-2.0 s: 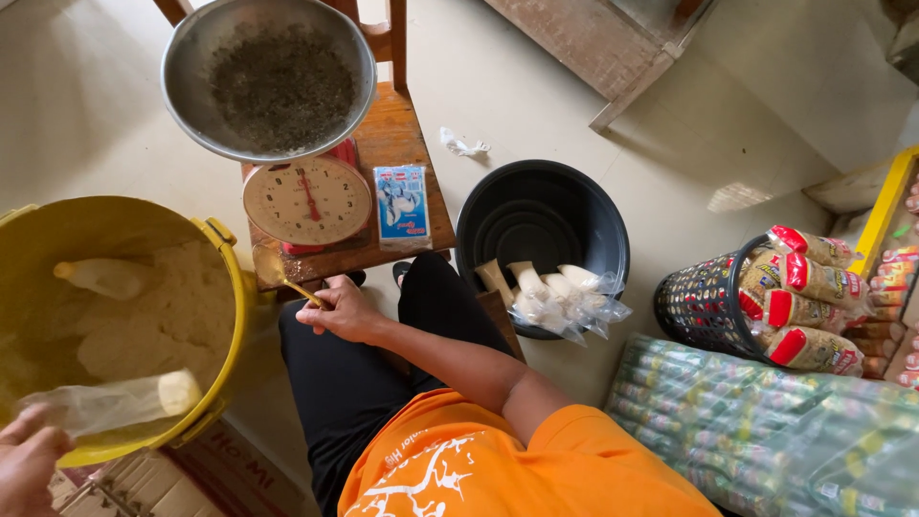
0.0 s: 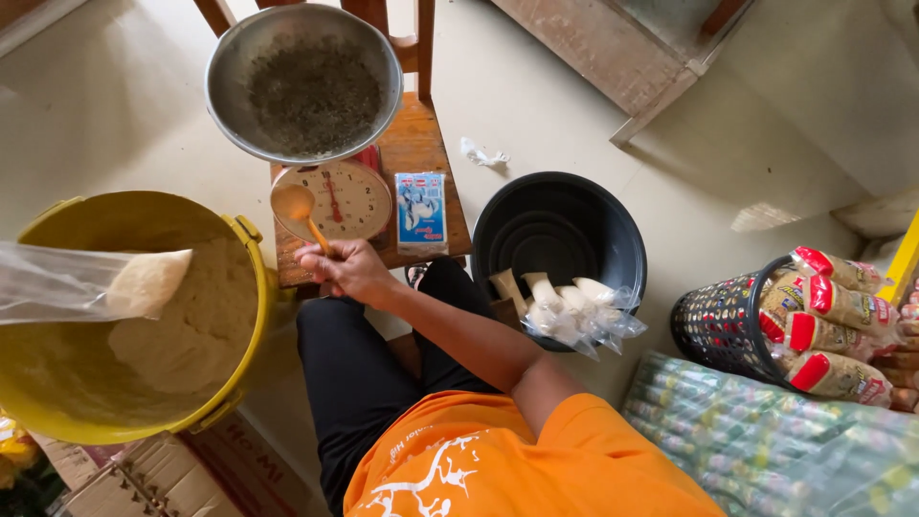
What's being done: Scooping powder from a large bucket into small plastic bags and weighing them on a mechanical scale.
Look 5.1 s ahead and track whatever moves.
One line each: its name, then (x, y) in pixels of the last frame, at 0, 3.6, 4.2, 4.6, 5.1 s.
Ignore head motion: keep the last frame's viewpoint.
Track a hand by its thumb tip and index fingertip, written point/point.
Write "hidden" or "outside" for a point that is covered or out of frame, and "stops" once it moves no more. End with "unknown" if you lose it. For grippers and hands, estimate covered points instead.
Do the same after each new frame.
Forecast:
clear plastic bag of powder: hidden (281, 43) (306, 95) (289, 95) (300, 99)
gold long-handled spoon: (312, 225) (345, 16) (328, 31) (340, 32) (334, 39)
right hand: (303, 259)/(304, 262) (335, 50)/(323, 39) (324, 68)/(309, 56) (323, 55)/(325, 40) (315, 93)/(323, 100)

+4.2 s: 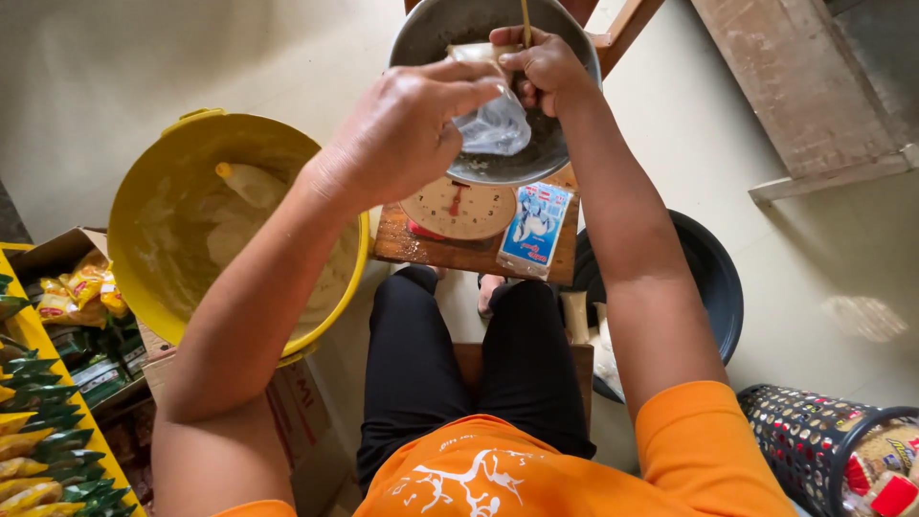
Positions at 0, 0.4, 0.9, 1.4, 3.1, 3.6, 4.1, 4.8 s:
clear plastic bag of powder: (488, 103) (482, 115) (487, 117) (483, 108) hidden (244, 126) (235, 211) (259, 260)
gold long-handled spoon: (526, 20) (542, 28) (552, 59) (553, 61) hidden hidden (238, 132) (237, 178)
left hand: (440, 120)/(503, 84) (441, 148)/(492, 117) (488, 128)/(504, 91) (456, 110)/(466, 101) unknown
right hand: (505, 60)/(494, 42) (512, 50)/(521, 32) (506, 115)/(507, 119) (497, 112)/(501, 105) unknown

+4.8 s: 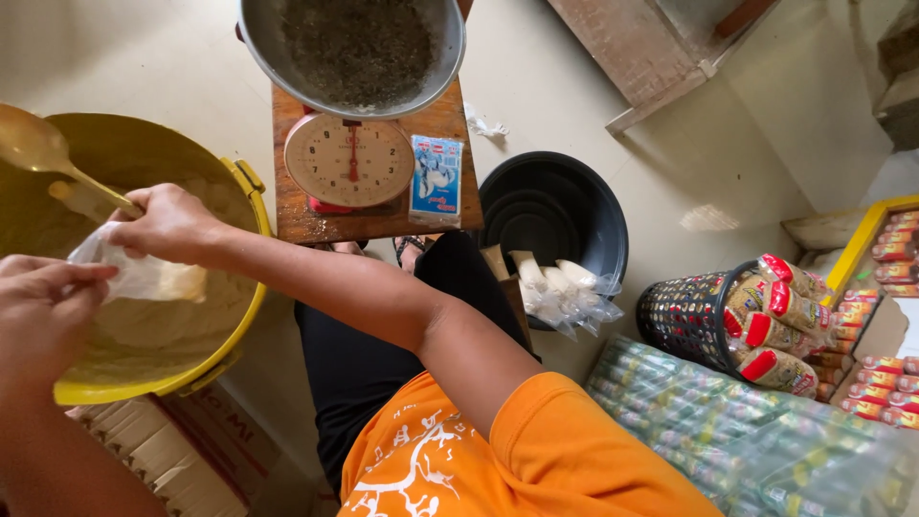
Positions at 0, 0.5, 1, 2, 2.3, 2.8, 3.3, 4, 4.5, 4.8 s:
clear plastic bag of powder: (141, 273) (166, 257) (166, 273) (98, 343) (97, 346) (88, 344) (85, 341) (89, 343) stops
gold long-handled spoon: (83, 178) (137, 175) (127, 192) (219, 217) (180, 262) (207, 278) (249, 304) (182, 304) (92, 306) (81, 319)
left hand: (100, 280)/(108, 267) (132, 261)/(116, 235) (139, 275)/(127, 245) (86, 368)/(69, 347) (84, 362)/(64, 352) (72, 365)/(62, 348) (68, 363)/(57, 348) (75, 365)/(64, 346) stops
right hand: (110, 234)/(107, 237) (172, 234)/(163, 203) (150, 237)/(154, 228) (233, 216)/(226, 211) (186, 243)/(187, 244) (211, 267)/(209, 276) (253, 299)/(260, 299) (186, 263)/(193, 269) (111, 265)/(109, 277) (95, 294)/(98, 303)

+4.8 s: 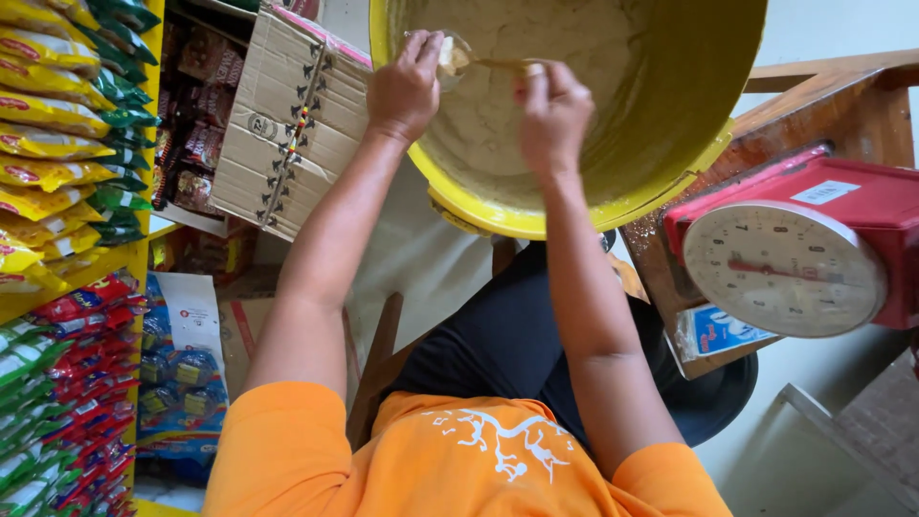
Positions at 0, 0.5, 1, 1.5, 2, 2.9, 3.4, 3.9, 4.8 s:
gold long-handled spoon: (497, 63) (495, 77) (548, 123) (537, 153) (521, 126) (477, 48) (577, 25) (572, 80) (533, 143)
right hand: (535, 66)/(520, 70) (532, 104)/(523, 94) (555, 119)/(560, 120) (551, 150)/(555, 149) (559, 112)/(548, 114) (502, 57)/(504, 66) (647, 37)/(633, 30) (581, 94)/(577, 90) (554, 138)/(545, 134)

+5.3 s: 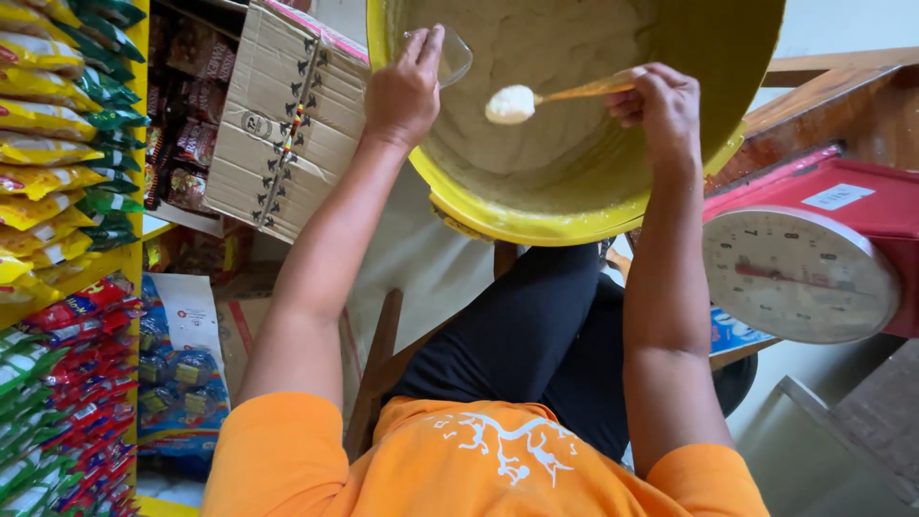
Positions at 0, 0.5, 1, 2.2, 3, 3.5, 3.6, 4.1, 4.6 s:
clear plastic bag of powder: (452, 57) (445, 67) (448, 55) (465, 42) (454, 50) (450, 55) (448, 55) (448, 49) (456, 42)
gold long-handled spoon: (566, 93) (515, 48) (477, 66) (620, 72) (559, 53) (522, 63) (524, 65) (532, 57) (544, 80)
right hand: (634, 79)/(616, 87) (570, 40)/(550, 52) (503, 91)/(495, 80) (621, 80)/(617, 63) (622, 74)/(610, 82) (588, 79)/(569, 79) (587, 81)/(569, 81) (592, 94)/(580, 88) (568, 89)/(556, 79)

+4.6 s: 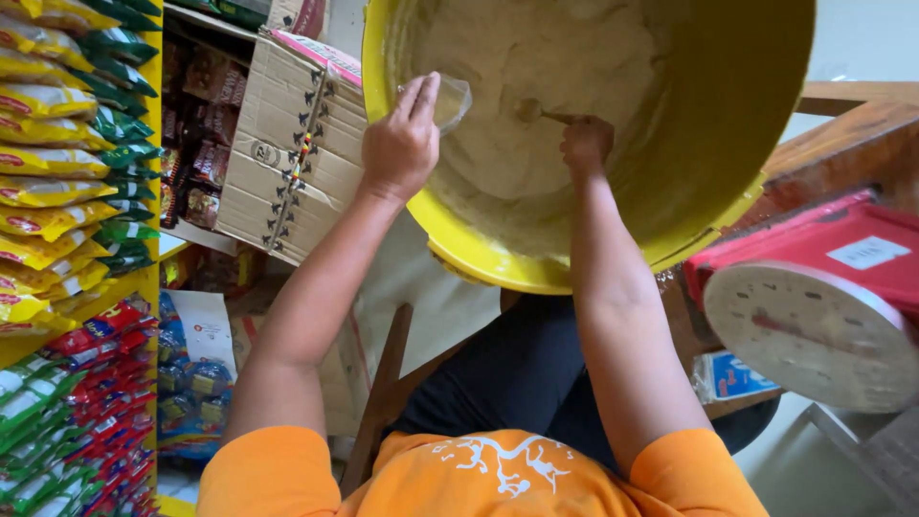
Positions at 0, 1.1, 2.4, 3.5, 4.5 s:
gold long-handled spoon: (554, 115) (563, 107) (536, 190) (621, 85) (591, 140)
right hand: (578, 125)/(567, 113) (647, 101)/(634, 124) (544, 219)/(545, 220) (628, 113)/(622, 109) (644, 184)/(625, 187)

